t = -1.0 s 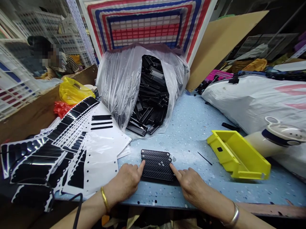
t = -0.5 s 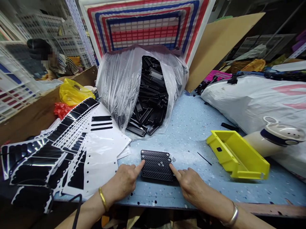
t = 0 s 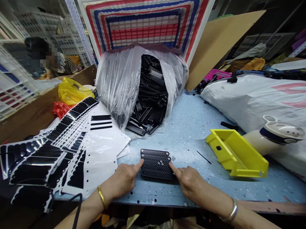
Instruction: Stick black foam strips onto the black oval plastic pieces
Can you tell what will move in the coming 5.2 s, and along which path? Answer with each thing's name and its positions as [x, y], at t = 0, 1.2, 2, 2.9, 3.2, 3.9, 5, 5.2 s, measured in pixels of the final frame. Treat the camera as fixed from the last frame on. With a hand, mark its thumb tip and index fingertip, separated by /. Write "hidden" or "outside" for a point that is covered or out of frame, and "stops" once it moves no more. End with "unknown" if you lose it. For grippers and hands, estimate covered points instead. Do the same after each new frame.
left hand: [128, 175]/[142, 161] [148, 169]/[151, 170] [138, 179]/[151, 168] [138, 179]/[150, 168] [138, 179]/[150, 168] [138, 180]/[150, 168] [137, 179]/[148, 167] [133, 176]/[144, 166]
right hand: [185, 179]/[168, 164] [170, 171]/[164, 167] [190, 190]/[170, 171] [190, 186]/[170, 171] [186, 180]/[171, 170] [191, 190]/[169, 169] [195, 194]/[171, 171] [192, 192]/[169, 171]

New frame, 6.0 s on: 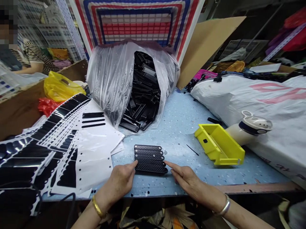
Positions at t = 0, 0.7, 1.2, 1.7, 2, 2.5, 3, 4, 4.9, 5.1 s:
left hand: [133, 170]/[140, 161] [132, 171]/[139, 161] [132, 171]/[139, 161] [133, 171]/[139, 162] [134, 171]/[140, 162] [131, 172]/[134, 168] [132, 174]/[141, 164] [129, 174]/[139, 166] [137, 170]/[132, 166] [139, 172]/[135, 167]
right hand: [174, 174]/[165, 162] [184, 179]/[164, 164] [181, 179]/[162, 164] [178, 176]/[161, 167] [166, 160]/[161, 158] [147, 163]/[145, 165] [149, 166]/[144, 166] [162, 179]/[150, 167] [210, 149]/[208, 152] [227, 150]/[222, 151]

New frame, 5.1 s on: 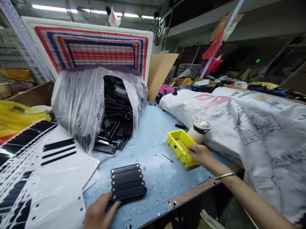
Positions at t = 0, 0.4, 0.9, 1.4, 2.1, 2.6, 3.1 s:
left hand: [116, 201]/[112, 196] [116, 194]/[112, 199] [110, 198]/[112, 200] [110, 198]/[111, 201] stops
right hand: [189, 150]/[186, 152] [179, 148]/[179, 153] [183, 145]/[184, 145] [142, 187]/[142, 191] [140, 187]/[144, 188] [139, 186]/[145, 188] [142, 188]/[142, 189]

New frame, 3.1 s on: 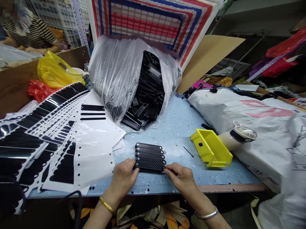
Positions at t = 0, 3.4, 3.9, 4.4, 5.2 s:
white backing sheet with black strips: [94, 146] [103, 128] [102, 140] [101, 129] [107, 147]
black foam strip: [93, 118] [93, 118] [97, 124] [102, 131] [95, 143]
left hand: [134, 167]/[135, 168] [85, 141]/[82, 137] [91, 120]/[91, 117] [89, 135]/[93, 130] [86, 156]/[86, 166]
right hand: [166, 169]/[164, 169] [109, 144]/[105, 146] unknown

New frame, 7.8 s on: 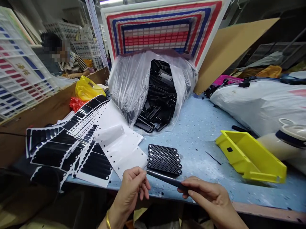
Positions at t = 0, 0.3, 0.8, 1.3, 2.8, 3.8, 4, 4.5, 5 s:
black foam strip: [166, 180] [166, 182] [162, 179] [173, 185] [161, 175] stops
black oval plastic piece: [164, 169] [164, 169] [164, 169] [164, 169] [163, 181] stops
left hand: [148, 168]/[147, 181] [151, 173]/[148, 181] [156, 175]/[152, 182] [155, 181]/[154, 181] [151, 176]/[154, 172] [150, 176]/[153, 173] [150, 177]/[153, 173] [153, 170]/[152, 175] [152, 170]/[152, 175]
right hand: [184, 189]/[181, 186] [185, 191]/[180, 188] [176, 183]/[169, 183] [189, 191]/[181, 194] [175, 180]/[169, 178] [175, 180]/[170, 184] [174, 181]/[169, 184] [176, 182]/[172, 188] [173, 179]/[169, 179]

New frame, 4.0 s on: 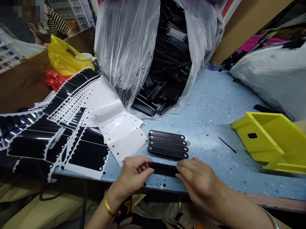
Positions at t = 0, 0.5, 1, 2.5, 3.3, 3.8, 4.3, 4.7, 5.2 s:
black foam strip: [164, 168] [164, 169] [165, 170] [178, 172] [177, 173] [170, 171] [163, 172] [173, 175] [170, 168]
black oval plastic piece: [164, 171] [165, 172] [166, 172] [180, 176] [178, 178] [170, 175] [163, 177] [172, 180] [170, 171]
left hand: [151, 169]/[155, 164] [154, 162]/[153, 167] [154, 163]/[154, 167] [160, 170]/[163, 163] [160, 170]/[163, 164] [157, 170]/[162, 167] [161, 174]/[164, 172] [160, 173]/[163, 168] [139, 159]/[145, 160]
right hand: [181, 175]/[174, 176] [182, 176]/[177, 181] [181, 174]/[175, 173] [201, 185]/[197, 171] [198, 180]/[190, 177] [177, 164]/[186, 173] [164, 166]/[170, 174] [194, 178]/[187, 174] [189, 170]/[186, 175]

